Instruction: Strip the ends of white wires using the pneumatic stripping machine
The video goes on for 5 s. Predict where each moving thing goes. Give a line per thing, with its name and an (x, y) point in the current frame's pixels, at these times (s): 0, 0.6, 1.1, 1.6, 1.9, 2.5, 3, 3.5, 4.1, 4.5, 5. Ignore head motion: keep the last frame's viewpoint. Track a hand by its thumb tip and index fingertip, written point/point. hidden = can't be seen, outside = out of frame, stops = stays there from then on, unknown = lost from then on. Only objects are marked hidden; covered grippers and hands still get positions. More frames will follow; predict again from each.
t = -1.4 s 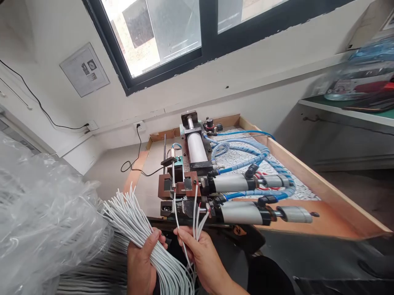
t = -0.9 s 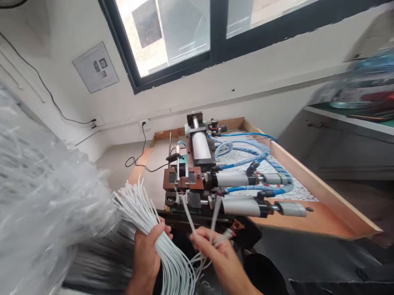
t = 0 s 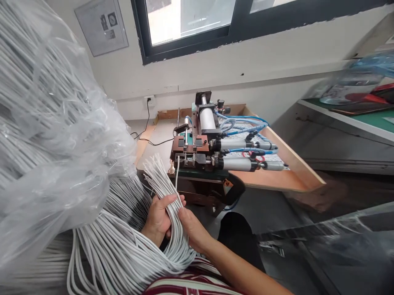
large bundle of white wires: (171, 203) (173, 182) (171, 177) (166, 174) (167, 175) stops
small bunch of stripped white wires: hidden hidden (191, 171) (189, 171) (189, 168) (205, 172) (199, 168) (202, 171) (196, 168) (200, 170) (195, 167)
left hand: (175, 195)/(174, 192) (184, 184)/(181, 178) (178, 176)/(178, 174) (176, 173)/(174, 174) (180, 175)/(176, 175) stops
right hand: (180, 206)/(165, 211) (184, 172)/(177, 173) (193, 168)/(187, 173) (190, 168)/(186, 176) (183, 166)/(179, 175) (192, 166)/(188, 170) (187, 162)/(184, 169) (191, 164)/(187, 170) (185, 161)/(181, 167) (189, 163)/(186, 171) (184, 162)/(183, 171)

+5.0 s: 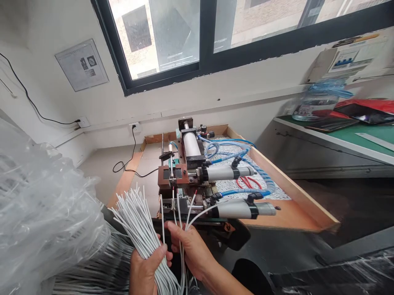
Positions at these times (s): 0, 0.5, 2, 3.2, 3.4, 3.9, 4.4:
large bundle of white wires: (149, 247) (150, 243) (149, 247) (146, 256) (147, 255) (150, 251) (148, 248)
small bunch of stripped white wires: (183, 229) (191, 231) (197, 238) (195, 238) (193, 236) (195, 238) (194, 231)
left hand: (166, 244)/(160, 239) (164, 240)/(160, 236) (167, 245)/(160, 240) (163, 251)/(157, 245) (167, 252)/(159, 246) (167, 249)/(162, 244) (165, 245)/(159, 241)
right hand: (168, 224)/(169, 236) (175, 220)/(171, 229) (178, 232)/(181, 246) (177, 233)/(182, 244) (175, 232)/(176, 238) (177, 229)/(175, 238) (176, 224)/(178, 234)

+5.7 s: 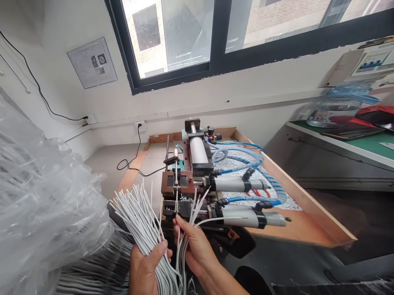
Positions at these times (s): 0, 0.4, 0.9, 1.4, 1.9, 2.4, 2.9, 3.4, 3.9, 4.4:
large bundle of white wires: (150, 243) (154, 246) (150, 247) (149, 249) (148, 250) (148, 244) (152, 235) (153, 236) (151, 238) (147, 241)
small bunch of stripped white wires: (190, 225) (191, 236) (199, 248) (198, 247) (188, 239) (178, 231) (179, 220) (181, 222) (198, 232) (193, 239)
left hand: (167, 240)/(161, 240) (170, 246)/(167, 243) (166, 245)/(160, 241) (164, 246)/(159, 241) (163, 246)/(159, 244) (161, 241)/(159, 238) (169, 233)/(163, 231) (171, 235)/(166, 234) (166, 235)/(161, 233) (161, 236)/(158, 237)
right hand: (177, 215)/(175, 221) (175, 229)/(171, 235) (180, 241)/(177, 250) (180, 238)/(179, 249) (190, 268)/(187, 259) (174, 230)/(170, 236) (178, 214)/(174, 222) (175, 220)/(169, 226) (179, 223)/(179, 233) (176, 235)/(181, 248)

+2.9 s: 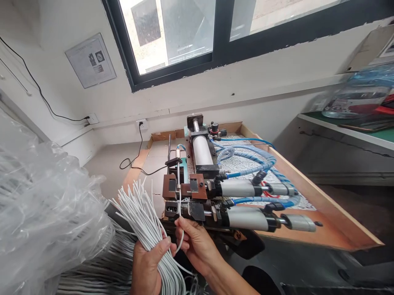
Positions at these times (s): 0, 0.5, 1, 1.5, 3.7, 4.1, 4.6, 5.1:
large bundle of white wires: (153, 238) (153, 240) (152, 241) (148, 245) (158, 223) (163, 213) (159, 219) (149, 239)
small bunch of stripped white wires: (181, 223) (182, 225) (201, 236) (196, 243) hidden hidden hidden hidden
red-handled cutters: (269, 194) (269, 194) (269, 194) (269, 194) (251, 227) (211, 223) (238, 217) (273, 208)
left hand: (170, 237)/(164, 234) (172, 240)/(167, 238) (168, 239)/(162, 236) (162, 240)/(159, 241) (175, 217)/(173, 214) (179, 210)/(176, 206) (174, 215)/(172, 211) (169, 237)/(164, 232)
right hand: (179, 217)/(176, 225) (176, 223)/(170, 229) (181, 227)/(181, 236) (177, 239)/(183, 253) (237, 240)/(221, 199) (200, 232)/(207, 226) unknown

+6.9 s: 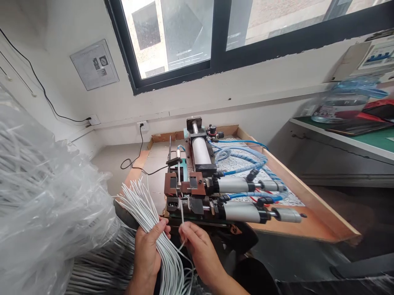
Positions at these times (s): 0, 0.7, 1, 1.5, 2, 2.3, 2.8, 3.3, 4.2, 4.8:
large bundle of white wires: (152, 225) (156, 237) (154, 235) (153, 234) (157, 239) (158, 237) (160, 239) (157, 236) (157, 235) (164, 257)
small bunch of stripped white wires: (183, 225) (176, 225) (181, 223) (182, 219) (195, 228) (196, 223) (190, 228) (201, 226) hidden hidden
left hand: (165, 220)/(162, 218) (172, 234)/(169, 230) (167, 232)/(165, 231) (166, 229)/(160, 228) (171, 234)/(169, 233) (171, 234)/(168, 232) (174, 236)/(174, 232) (170, 233)/(168, 232) (165, 225)/(162, 226) (173, 254)/(171, 252)
right hand: (182, 224)/(180, 233) (175, 225)/(172, 231) (180, 222)/(177, 223) (181, 214)/(181, 222) (179, 220)/(175, 222) (181, 215)/(177, 221) (174, 225)/(172, 232) (181, 220)/(181, 228) unknown

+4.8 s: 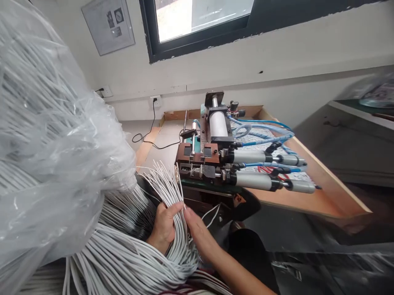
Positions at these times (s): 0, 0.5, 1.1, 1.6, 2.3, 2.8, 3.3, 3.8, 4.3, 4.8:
large bundle of white wires: (175, 205) (168, 202) (169, 192) (172, 193) (169, 192) (170, 192) (169, 189) (171, 187) (173, 190) (171, 188)
small bunch of stripped white wires: hidden (190, 189) (195, 178) (196, 179) (205, 181) (207, 188) (210, 181) (207, 177) (211, 185) (210, 181)
left hand: (183, 204)/(181, 202) (181, 202)/(179, 199) (182, 189)/(177, 187) (185, 191)/(180, 189) (180, 188)/(177, 187) (182, 190)/(182, 192) (180, 187)/(179, 187) (183, 185)/(180, 186) (186, 190)/(185, 189) (182, 187)/(180, 187)
right hand: (184, 209)/(175, 209) (188, 191)/(184, 198) (195, 175)/(191, 180) (190, 176)/(184, 181) (193, 176)/(192, 182) (192, 180)/(187, 187) (196, 172)/(193, 177) (194, 170)/(191, 173) (195, 177)/(191, 181) (194, 174)/(192, 180)

